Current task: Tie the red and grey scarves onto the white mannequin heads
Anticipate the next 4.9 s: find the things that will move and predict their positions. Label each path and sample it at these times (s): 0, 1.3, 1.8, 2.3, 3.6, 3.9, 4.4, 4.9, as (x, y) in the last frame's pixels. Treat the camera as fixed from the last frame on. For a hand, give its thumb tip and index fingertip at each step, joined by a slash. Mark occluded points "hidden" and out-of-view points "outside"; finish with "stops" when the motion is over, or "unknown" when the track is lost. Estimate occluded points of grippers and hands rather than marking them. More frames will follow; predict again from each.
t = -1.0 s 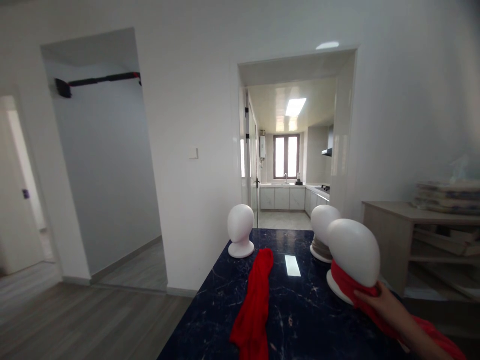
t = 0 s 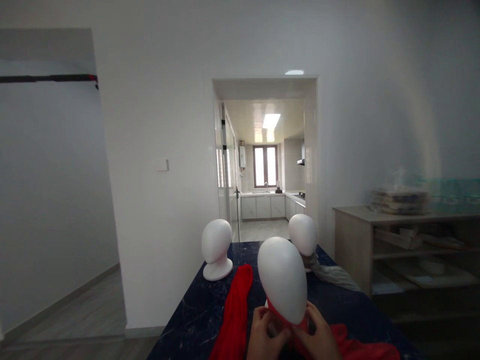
white mannequin head: (283, 283) (283, 289) (282, 289) (342, 265) (235, 291) (186, 291) (196, 284) (196, 286)
red scarf: (323, 336) (254, 309) (258, 312) (245, 291) hidden (251, 299) stops
left hand: (286, 333)/(284, 325) (242, 311)/(246, 307) (247, 338)/(252, 322) (224, 256)/(231, 249) (258, 344)/(237, 302) (202, 309)/(188, 304) (206, 303)/(196, 299) (243, 330)/(238, 308)
right hand: (295, 325)/(295, 311) (319, 293)/(316, 290) (279, 316)/(284, 297) (327, 291)/(340, 279) (246, 328)/(256, 290) outside/(233, 311) (298, 327)/(291, 305) (314, 268)/(313, 260)

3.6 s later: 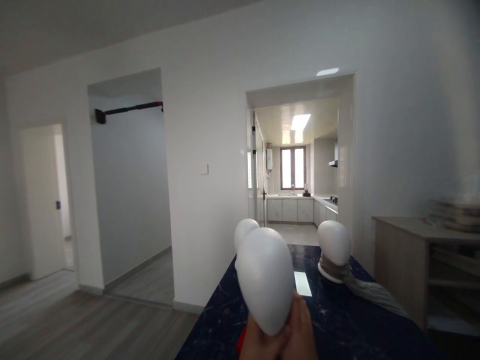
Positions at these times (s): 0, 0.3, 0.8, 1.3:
white mannequin head: (265, 283) (224, 275) (231, 272) (231, 274)
left hand: (286, 334)/(266, 294) (236, 293)/(225, 287) (239, 289)/(230, 285) (271, 320)/(266, 300)
right hand: (274, 318)/(284, 287) (273, 354)/(262, 300) (326, 333)/(319, 310) (346, 278)/(345, 270)

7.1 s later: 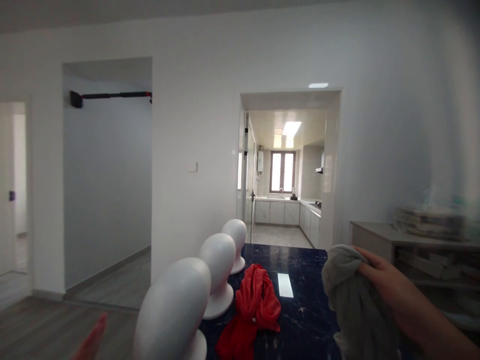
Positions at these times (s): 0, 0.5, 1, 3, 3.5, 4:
grey scarf: (354, 298) (260, 285) hidden (258, 297) stops
right hand: (343, 264)/(333, 249) (274, 239)/(268, 244) (314, 303)/(313, 314) (328, 305)/(326, 307) stops

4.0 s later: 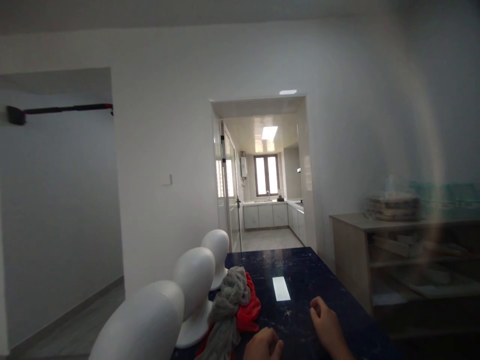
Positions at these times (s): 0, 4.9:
grey scarf: (227, 309) (227, 286)
left hand: (276, 347)/(277, 350) (224, 307)/(233, 304)

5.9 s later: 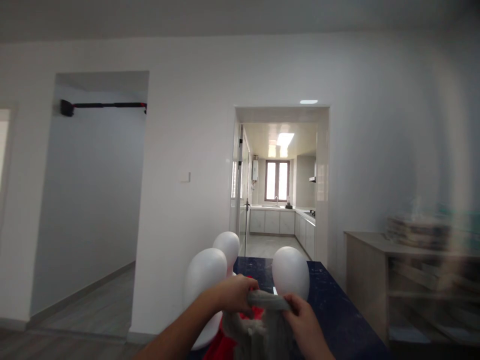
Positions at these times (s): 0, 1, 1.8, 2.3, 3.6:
grey scarf: (263, 318) (293, 285) (283, 302) (280, 273) (310, 238)
left hand: (252, 315)/(256, 301) (250, 263)/(257, 259) (257, 267)/(272, 264) (267, 267)/(275, 267) (259, 197)/(262, 199)
right hand: (278, 305)/(276, 307) (348, 307)/(349, 316) outside/(335, 355) (298, 284)/(298, 291) (336, 251)/(331, 250)

